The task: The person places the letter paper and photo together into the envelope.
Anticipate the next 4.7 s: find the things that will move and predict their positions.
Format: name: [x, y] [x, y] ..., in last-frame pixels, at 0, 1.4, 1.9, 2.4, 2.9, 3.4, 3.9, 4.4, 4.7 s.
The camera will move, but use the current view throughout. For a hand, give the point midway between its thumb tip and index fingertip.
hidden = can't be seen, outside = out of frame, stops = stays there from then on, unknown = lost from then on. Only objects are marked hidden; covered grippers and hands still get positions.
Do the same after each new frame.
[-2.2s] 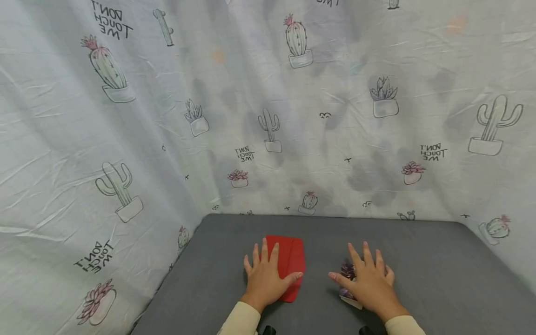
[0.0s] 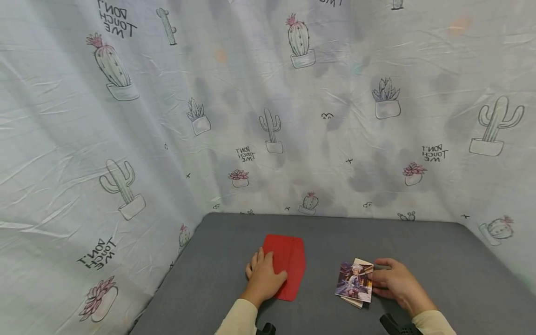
purple illustrated photo: [354, 282] [333, 271] [325, 270] [314, 273] [309, 276] [302, 277] [301, 278] [299, 281] [296, 282]
right hand: [372, 271] [347, 266] [340, 266] [327, 269] [322, 272] [316, 273] [312, 275] stops

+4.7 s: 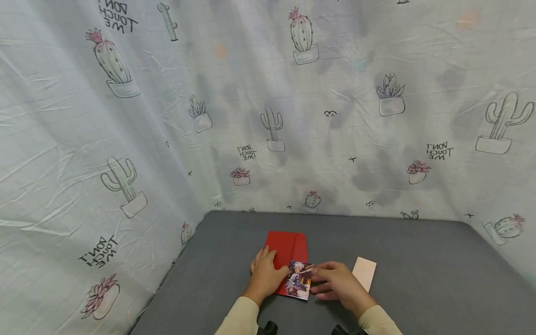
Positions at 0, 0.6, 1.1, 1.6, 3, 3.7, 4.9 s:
right hand: [311, 272] [307, 271] [303, 274] [298, 273] [294, 270] [334, 253] [382, 251]

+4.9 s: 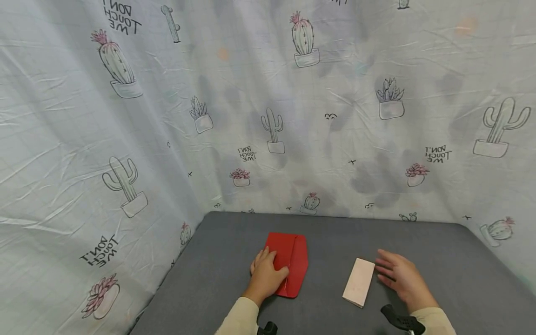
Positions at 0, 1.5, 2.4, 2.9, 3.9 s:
folded pale pink letter paper: [358, 282] [359, 269] [357, 270] [350, 268] [315, 271]
right hand: [381, 253] [369, 262] [366, 263] [359, 264] [323, 268]

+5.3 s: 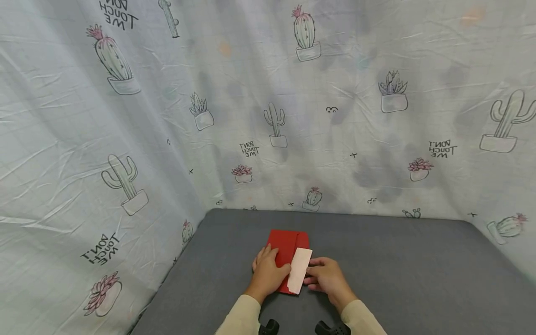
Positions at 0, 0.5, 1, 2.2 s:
right hand: [305, 269] [301, 268] [299, 269] [294, 268]

